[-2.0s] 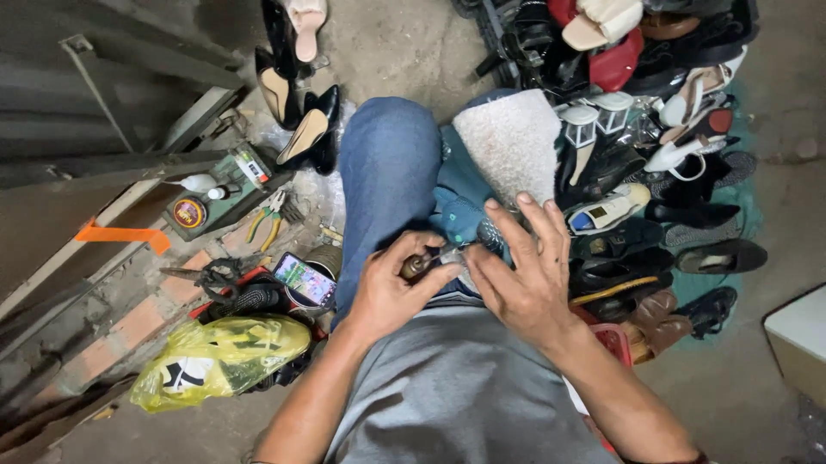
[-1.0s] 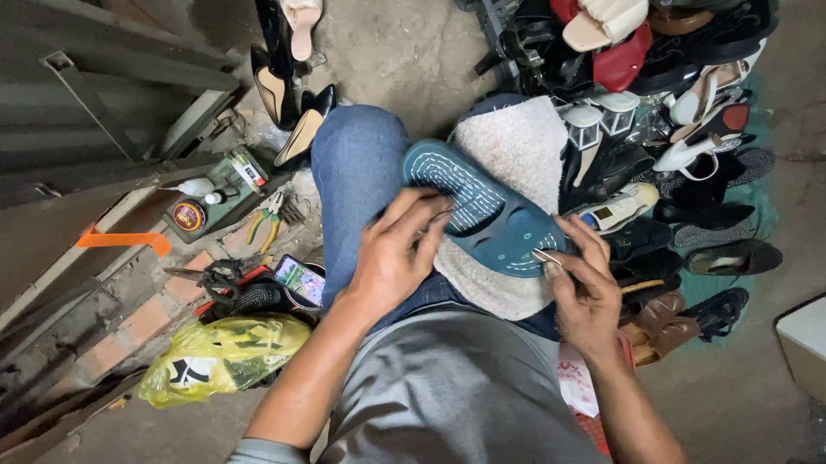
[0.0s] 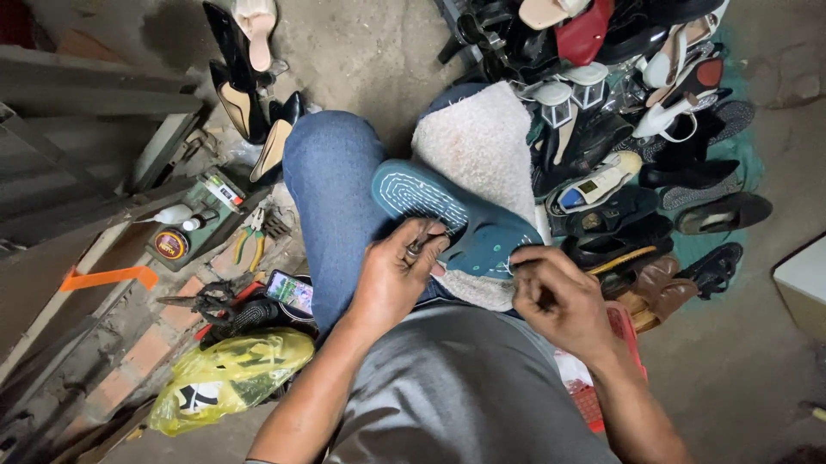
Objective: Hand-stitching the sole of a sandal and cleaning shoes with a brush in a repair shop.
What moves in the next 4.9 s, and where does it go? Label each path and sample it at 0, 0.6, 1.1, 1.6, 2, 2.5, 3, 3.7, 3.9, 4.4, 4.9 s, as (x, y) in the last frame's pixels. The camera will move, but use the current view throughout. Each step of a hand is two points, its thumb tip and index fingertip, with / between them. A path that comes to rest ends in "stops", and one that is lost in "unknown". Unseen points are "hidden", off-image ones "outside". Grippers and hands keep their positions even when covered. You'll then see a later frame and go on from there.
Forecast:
teal sandal with white stitching: (457, 222) (458, 236) (461, 237) (479, 244) (488, 245) (486, 245) (480, 248) (487, 256) (486, 255) (487, 256) (495, 258)
wooden-handled stitching awl: (414, 247) (420, 263) (411, 259) (433, 268) (447, 269) (441, 273) (433, 276) (428, 283) (428, 281) (417, 276) (416, 278)
white stitching thread: (508, 266) (505, 281) (503, 292) (525, 293) hidden hidden hidden (528, 288) (526, 289) (518, 297) (497, 305)
left hand: (444, 241)/(444, 232) (449, 265)/(451, 256) (440, 259)/(445, 249) (457, 262)/(471, 255) (456, 292)/(489, 279) (463, 295)/(479, 284) (465, 297)/(477, 284) (458, 301)/(473, 279) (462, 290)/(465, 279) (449, 291)/(456, 280) (447, 286)/(455, 278)
right hand: (519, 278)/(517, 289) (506, 313)/(501, 297) (513, 305)/(508, 295) (531, 299)/(529, 291) (515, 321)/(506, 317) (505, 324)/(498, 316) (503, 323)/(492, 316) (536, 291)/(531, 283) (539, 295)/(541, 284) (533, 309)/(518, 291) (529, 310)/(520, 312)

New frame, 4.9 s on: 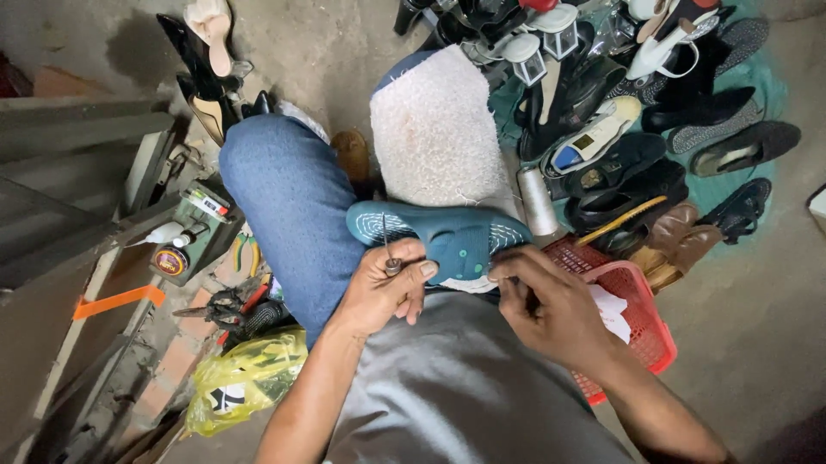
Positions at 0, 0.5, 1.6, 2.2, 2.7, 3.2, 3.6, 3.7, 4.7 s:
teal sandal with white stitching: (440, 236) (416, 236) (466, 224) (511, 218) (506, 221) (496, 212) (496, 211) (497, 211) (474, 204)
wooden-handled stitching awl: (391, 263) (343, 252) hidden hidden hidden hidden hidden hidden (390, 261)
white stitching thread: (461, 280) (428, 297) (552, 177) (511, 211) (477, 239) (422, 217) (470, 223) (479, 234) hidden
left hand: (425, 266)/(431, 255) (377, 246)/(383, 232) (370, 281)/(387, 251) (409, 261)/(421, 229) (439, 258)/(453, 237) (404, 245)/(406, 221) (431, 243)/(440, 224) (425, 249)/(435, 234) (435, 269)/(418, 253)
right hand: (499, 279)/(489, 282) (436, 309)/(435, 225) (532, 232)/(461, 137) (585, 98)/(485, 115) (575, 95)/(479, 112) (567, 86)/(485, 118) (568, 87)/(474, 115) (571, 87)/(473, 113) (550, 96)/(472, 120)

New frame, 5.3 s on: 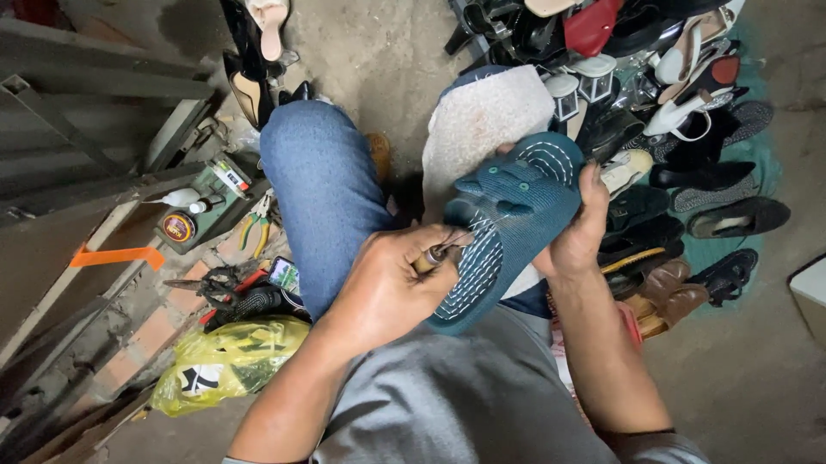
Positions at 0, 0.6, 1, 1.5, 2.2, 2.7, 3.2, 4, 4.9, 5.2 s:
teal sandal with white stitching: (505, 229) (508, 222) (513, 217) (510, 217) (524, 222) (513, 217) (524, 220) (516, 220) (451, 220) (449, 222)
wooden-handled stitching awl: (434, 255) (444, 257) (436, 253) (436, 249) (457, 257) (440, 243) (451, 265) (456, 239) (387, 213) (385, 219)
left hand: (446, 258)/(463, 255) (465, 269)/(474, 238) (463, 262)/(473, 238) (464, 255)/(476, 229) (484, 267)/(485, 242) (486, 240)/(481, 236) (476, 262)/(492, 253) (475, 237)/(481, 219) (417, 212)/(419, 224) (412, 223)/(409, 238)
right hand: (598, 145)/(539, 168) (592, 176)/(508, 144) (587, 165)/(536, 153) (583, 170)/(535, 150) (605, 165)/(532, 131) (595, 165)/(527, 131) (608, 160)/(558, 147) (594, 179)/(534, 140) (465, 284)/(475, 177) (528, 229)/(483, 198)

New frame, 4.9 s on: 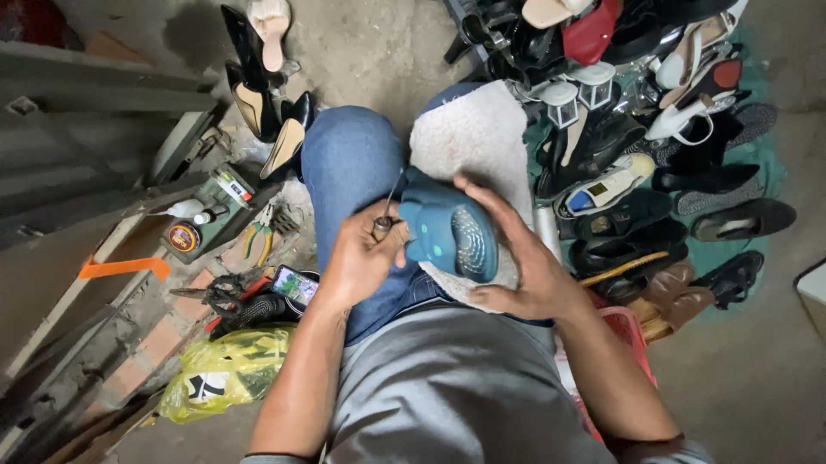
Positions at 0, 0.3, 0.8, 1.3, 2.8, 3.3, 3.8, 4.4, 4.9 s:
teal sandal with white stitching: (447, 229) (445, 230) (470, 229) (483, 227) (456, 250) (432, 256) (437, 244) (380, 251) (396, 183)
wooden-handled stitching awl: (383, 223) (381, 229) (406, 226) (420, 225) (374, 237) (355, 228) (356, 198) (354, 316) (272, 289)
white stitching thread: hidden hidden (574, 201) hidden hidden hidden hidden (415, 238) (439, 217)
left hand: (413, 221)/(416, 233) (408, 233)/(406, 247) (430, 237)/(433, 241) (441, 243)/(429, 252) (403, 226)/(408, 230) (401, 220)/(400, 218) (406, 194)/(393, 189) (424, 325)/(372, 266) (317, 265)/(305, 235)
right hand: (461, 295)/(469, 187) (524, 239)/(479, 207) (612, 210)/(617, 212) (554, 246)/(512, 189) (503, 290)/(487, 287) (463, 305)/(457, 309) (477, 277)/(474, 309) (432, 267)/(412, 291) (577, 254)/(585, 273)

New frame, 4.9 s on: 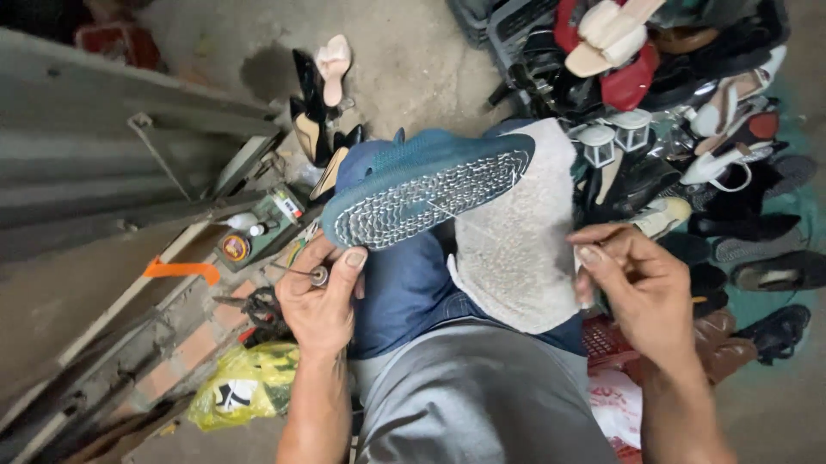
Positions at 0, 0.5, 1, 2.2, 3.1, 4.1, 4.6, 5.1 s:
teal sandal with white stitching: (429, 188) (468, 188) (479, 198) (491, 238) (490, 238) (401, 283) (306, 258) (342, 195)
wooden-handled stitching awl: (316, 275) (353, 238) (365, 252) (362, 266) (415, 278) (296, 328) (251, 345) (261, 255)
white stitching thread: (465, 222) (475, 219) (487, 215) hidden (503, 257) (464, 338) (515, 288) hidden
left hand: (356, 256)/(347, 230) (383, 225)/(385, 212) (403, 238)/(398, 218) (398, 258)/(404, 229) (456, 279)/(445, 242) (314, 309)/(327, 308) (218, 317)/(232, 315) (278, 232)/(283, 235)
right hand: (590, 257)/(598, 275) (508, 247)/(516, 228) (502, 229)/(499, 221) (496, 277)/(482, 296) (513, 275)/(506, 265) (540, 388)/(523, 373) (746, 340)/(741, 321) (457, 235)/(445, 210)

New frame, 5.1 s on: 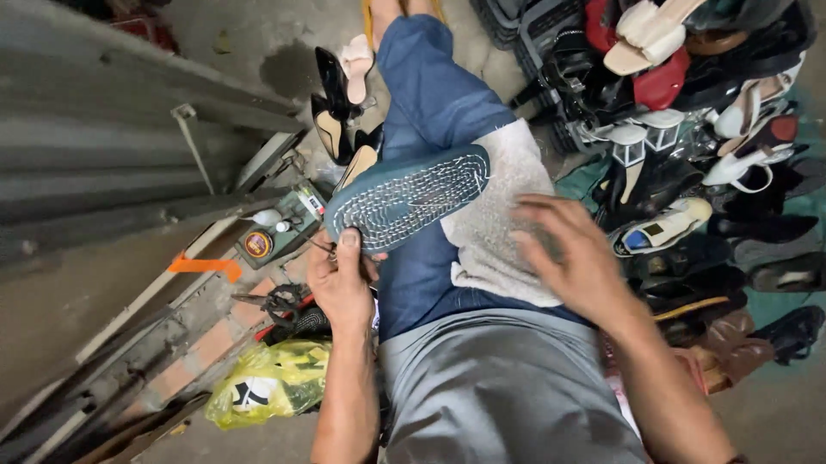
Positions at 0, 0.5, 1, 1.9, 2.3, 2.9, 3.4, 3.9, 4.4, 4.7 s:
teal sandal with white stitching: (408, 198) (457, 184) (502, 210) (563, 219) (708, 379) (614, 386) hidden hidden hidden hidden
wooden-handled stitching awl: (330, 254) (379, 239) (426, 226) (405, 213) (406, 206) (408, 204) (400, 211) (299, 267) hidden hidden
left hand: (347, 232)/(350, 236) (477, 238)/(476, 230) (450, 213)/(452, 205) (427, 196)/(426, 189) (426, 196)/(424, 187) (428, 199)/(415, 171) (420, 208)/(406, 186) (305, 263)/(300, 255) (349, 341)/(347, 340) (359, 322)/(337, 332)
right hand: (522, 240)/(511, 215) (488, 226)/(480, 183) (556, 202)/(553, 204) (635, 215)/(618, 228) (776, 379)/(770, 418) (655, 397)/(663, 401) (625, 358)/(637, 366) (503, 211)/(516, 168) (470, 207)/(490, 154) (472, 207)/(494, 154)

